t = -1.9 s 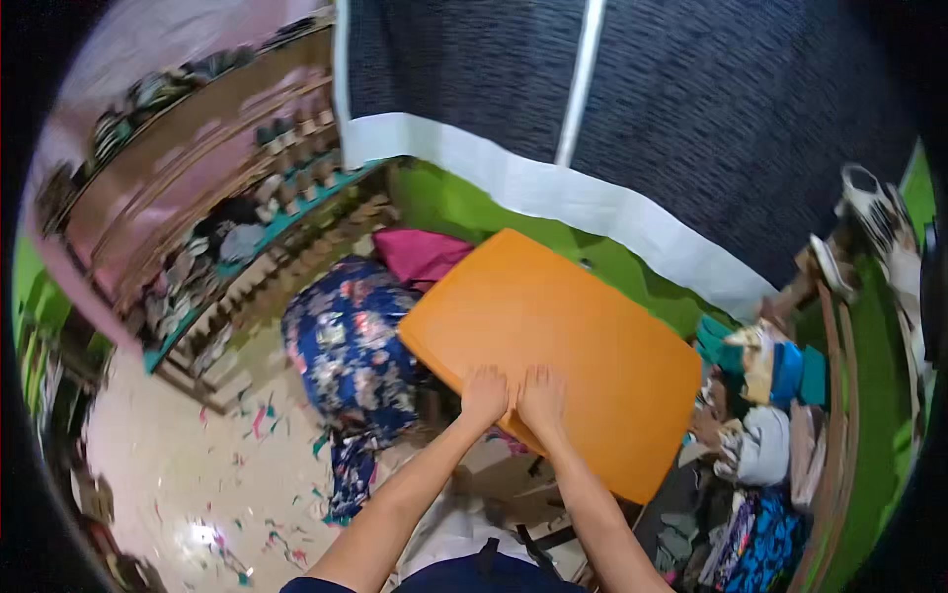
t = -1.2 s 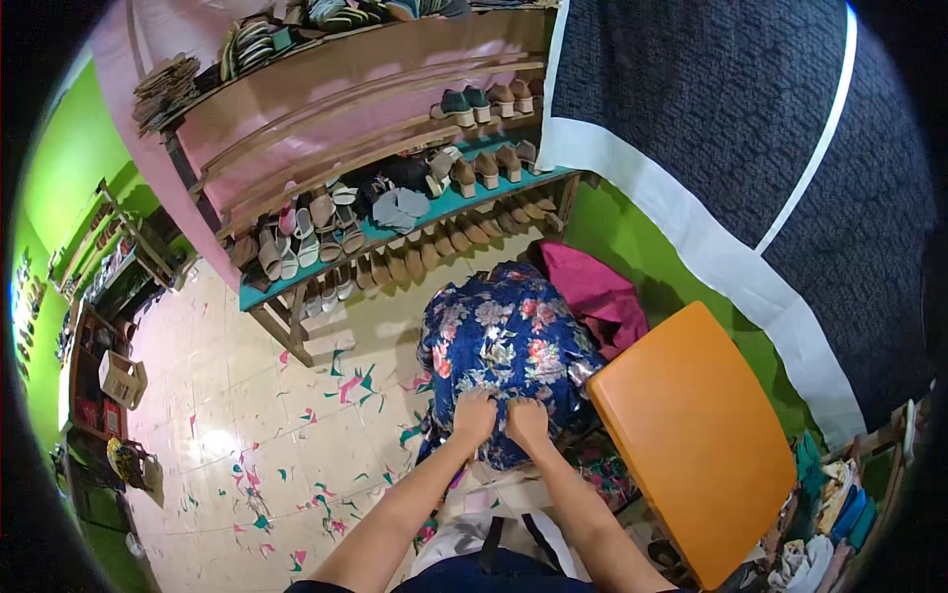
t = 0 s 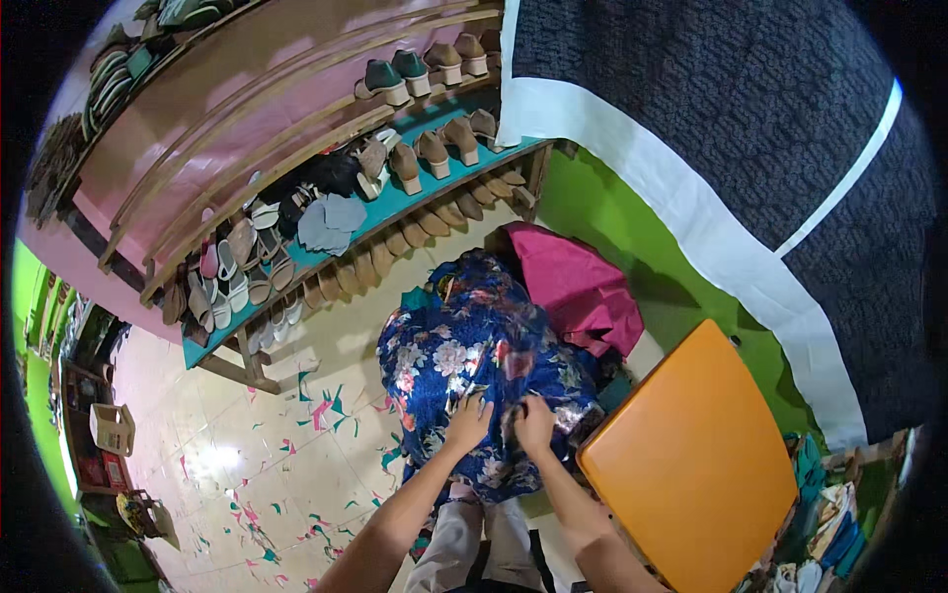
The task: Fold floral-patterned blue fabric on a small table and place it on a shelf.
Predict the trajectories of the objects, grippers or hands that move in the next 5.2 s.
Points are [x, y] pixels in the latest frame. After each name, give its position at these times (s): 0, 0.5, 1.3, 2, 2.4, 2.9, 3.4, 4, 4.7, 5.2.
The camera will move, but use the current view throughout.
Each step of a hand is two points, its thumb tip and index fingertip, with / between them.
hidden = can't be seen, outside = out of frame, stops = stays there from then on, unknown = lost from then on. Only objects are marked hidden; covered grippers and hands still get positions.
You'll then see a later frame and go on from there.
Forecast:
blue floral fabric: [477, 371] [480, 377] [450, 415] [448, 444] [473, 526] [462, 508] [451, 455] [473, 373] [479, 356] [466, 376]
left hand: [492, 407]/[478, 391] [505, 407]/[488, 411] [419, 426]/[418, 401] [473, 527]/[506, 523] [443, 499]/[425, 459] [467, 525]/[477, 511] [445, 467]/[452, 449] [459, 412]/[437, 364] [434, 415]/[445, 368] [441, 455]/[456, 435]
right hand: [521, 407]/[522, 403] [498, 436]/[500, 429] [453, 462]/[449, 452] [484, 461]/[483, 462] [556, 556]/[555, 512] [525, 552]/[519, 533] [522, 464]/[527, 453] [545, 346]/[565, 349] [447, 430]/[430, 421] [491, 320]/[500, 324]

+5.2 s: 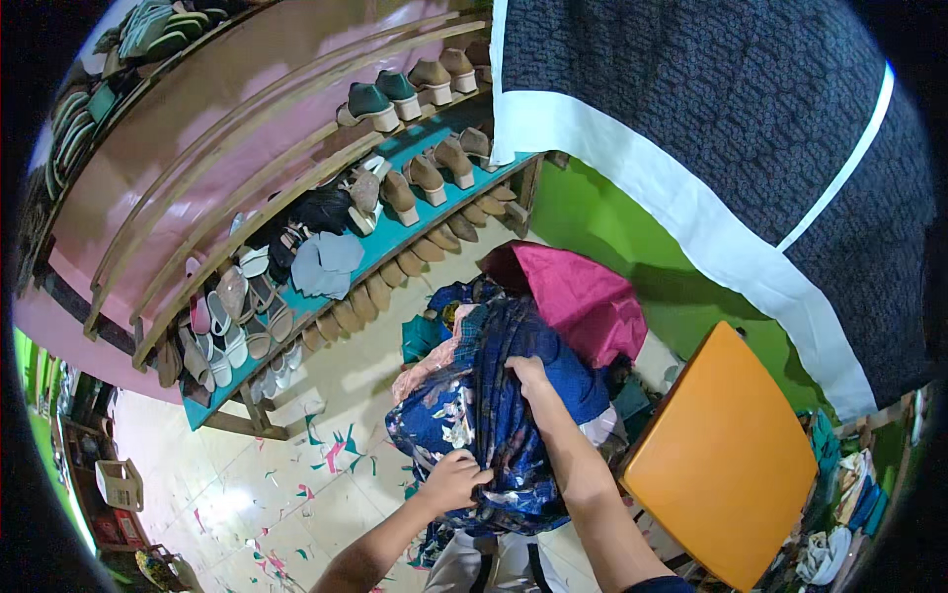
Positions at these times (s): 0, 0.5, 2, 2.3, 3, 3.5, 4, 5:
blue floral fabric: [492, 418] [489, 425] [521, 448] [524, 470] [547, 544] outside outside outside
left hand: [478, 498]/[491, 477] [430, 475]/[393, 430] [485, 541]/[494, 534] [480, 534]/[512, 509] [514, 580]/[569, 565] outside outside outside
right hand: [502, 354]/[509, 354] [473, 514]/[474, 501] [566, 423]/[603, 427] [587, 426]/[585, 415] outside outside [677, 583]/[682, 571] outside/[650, 582]

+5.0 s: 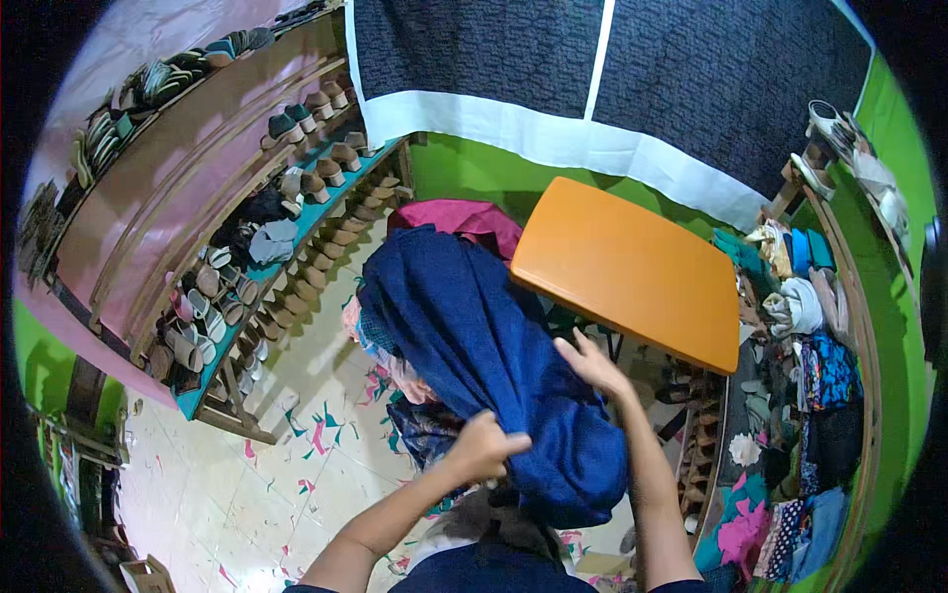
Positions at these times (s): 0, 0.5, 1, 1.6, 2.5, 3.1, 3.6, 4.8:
blue floral fabric: [489, 363] [469, 360] [610, 440] [649, 443] [711, 229] [647, 247] [629, 287] [642, 298]
left hand: [510, 460]/[519, 448] [456, 439]/[427, 388] [534, 460]/[574, 415] [514, 434]/[531, 400] [638, 345]/[657, 326] [701, 272]/[699, 241] [650, 404]/[664, 392] [598, 369]/[591, 343]
right hand: [557, 342]/[575, 330] [550, 387]/[543, 381] [745, 429]/[747, 409] [767, 364]/[768, 347] [781, 142]/[777, 134] [671, 244]/[684, 266] [660, 294]/[662, 293] [731, 281]/[729, 283]

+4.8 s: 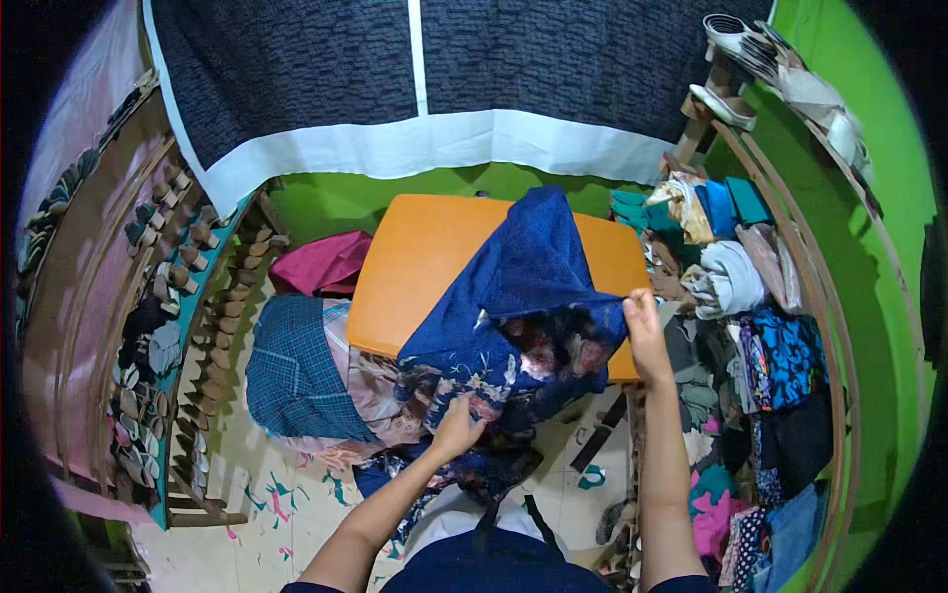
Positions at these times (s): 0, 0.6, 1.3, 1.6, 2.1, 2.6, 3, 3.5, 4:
blue floral fabric: [511, 341] [537, 332] [509, 331] [505, 333] [547, 394] [556, 464] [542, 457] [516, 433] [496, 451]
left hand: [484, 421]/[471, 392] [491, 370]/[475, 349] [436, 295]/[433, 292] [471, 278]/[473, 274] [475, 391]/[426, 342] [416, 420]/[420, 420] [470, 438]/[483, 423] [504, 352]/[506, 340] [483, 398]/[467, 349]
right hand: [628, 303]/[626, 305] [687, 290]/[680, 286] [620, 331]/[653, 339] [550, 389]/[571, 397] [620, 397]/[606, 366] [686, 418]/[698, 381] [678, 383]/[698, 368] [532, 447]/[522, 433] [548, 444]/[548, 432]

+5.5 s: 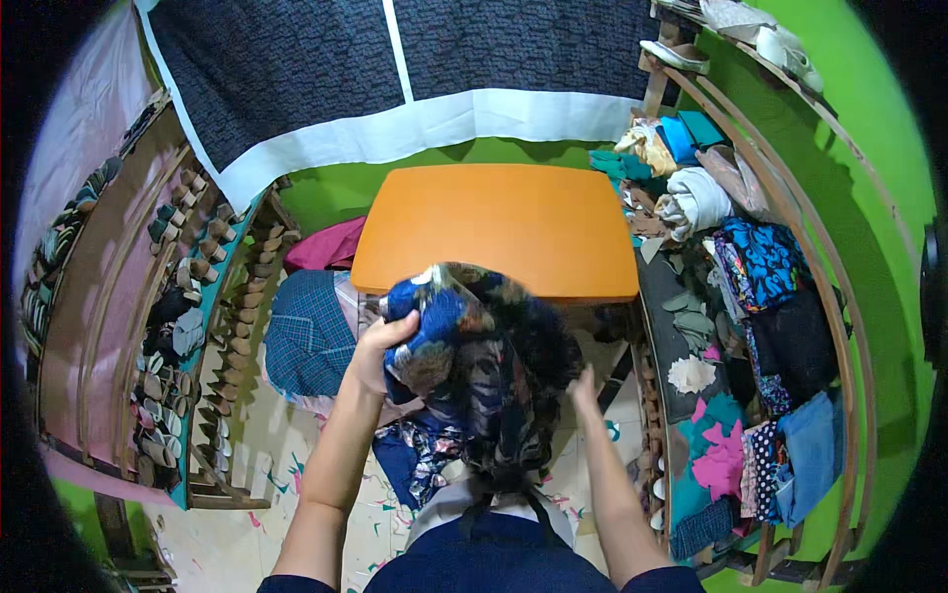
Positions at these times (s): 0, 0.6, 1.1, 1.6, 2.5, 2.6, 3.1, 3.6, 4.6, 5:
blue floral fabric: [481, 371] [484, 345] [541, 367] [503, 365] [491, 265] [495, 226] [509, 159] [510, 202] [502, 239] [509, 257]
left hand: [418, 314]/[444, 303] [368, 231]/[385, 227] [504, 342]/[492, 255] [497, 286]/[493, 277] [353, 138]/[356, 137] [349, 104]/[353, 106] [367, 81]/[361, 80] [398, 160]/[388, 144] [434, 323]/[412, 302] [466, 331]/[454, 334]
right hand: [568, 387]/[586, 359] [651, 320]/[650, 309] [610, 261]/[602, 248] [568, 343]/[557, 324] [705, 114]/[710, 103] [707, 93]/[713, 83] [655, 99]/[658, 98] [607, 161]/[615, 149] [569, 351]/[602, 349] [574, 344]/[579, 351]

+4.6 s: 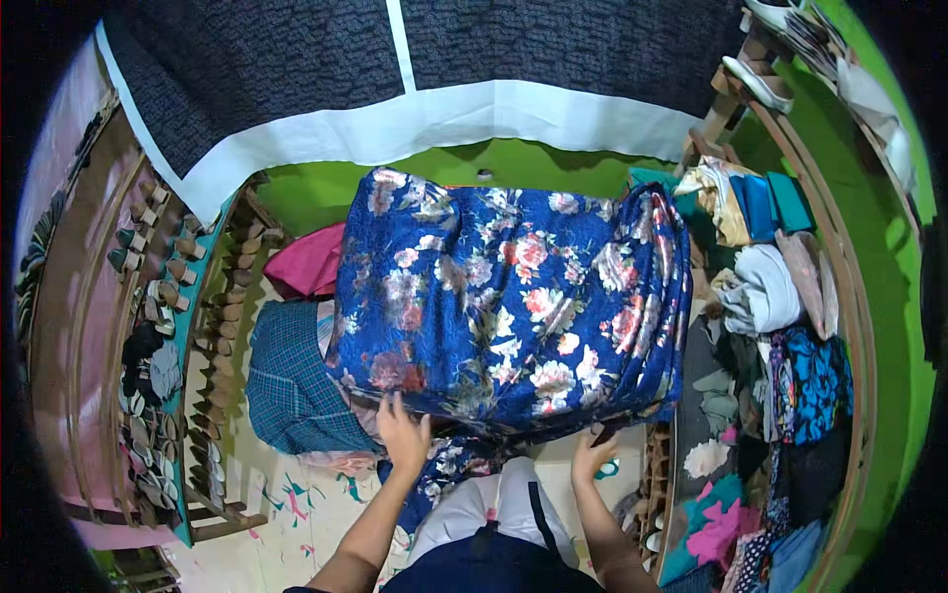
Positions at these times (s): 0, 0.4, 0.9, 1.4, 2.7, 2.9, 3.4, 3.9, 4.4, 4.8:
blue floral fabric: [511, 304] [516, 316] [522, 350] [531, 359] [524, 340] [522, 322] [507, 300] [511, 283] [513, 316] [519, 400]
left hand: [429, 417]/[402, 394] [464, 410]/[449, 406] [485, 437]/[469, 430] [581, 519]/[588, 497] [426, 375]/[397, 376] [441, 352]/[413, 354] [484, 231]/[485, 216] [517, 246]/[521, 198] [512, 260]/[529, 249] [462, 386]/[471, 368]
right hand: [578, 433]/[613, 429] [584, 421]/[587, 425] [694, 419]/[689, 429] [714, 397]/[713, 401] [641, 378]/[642, 375] [639, 340]/[648, 329] [632, 252]/[643, 229] [621, 247]/[618, 234] [644, 312]/[645, 282] [679, 353]/[668, 339]

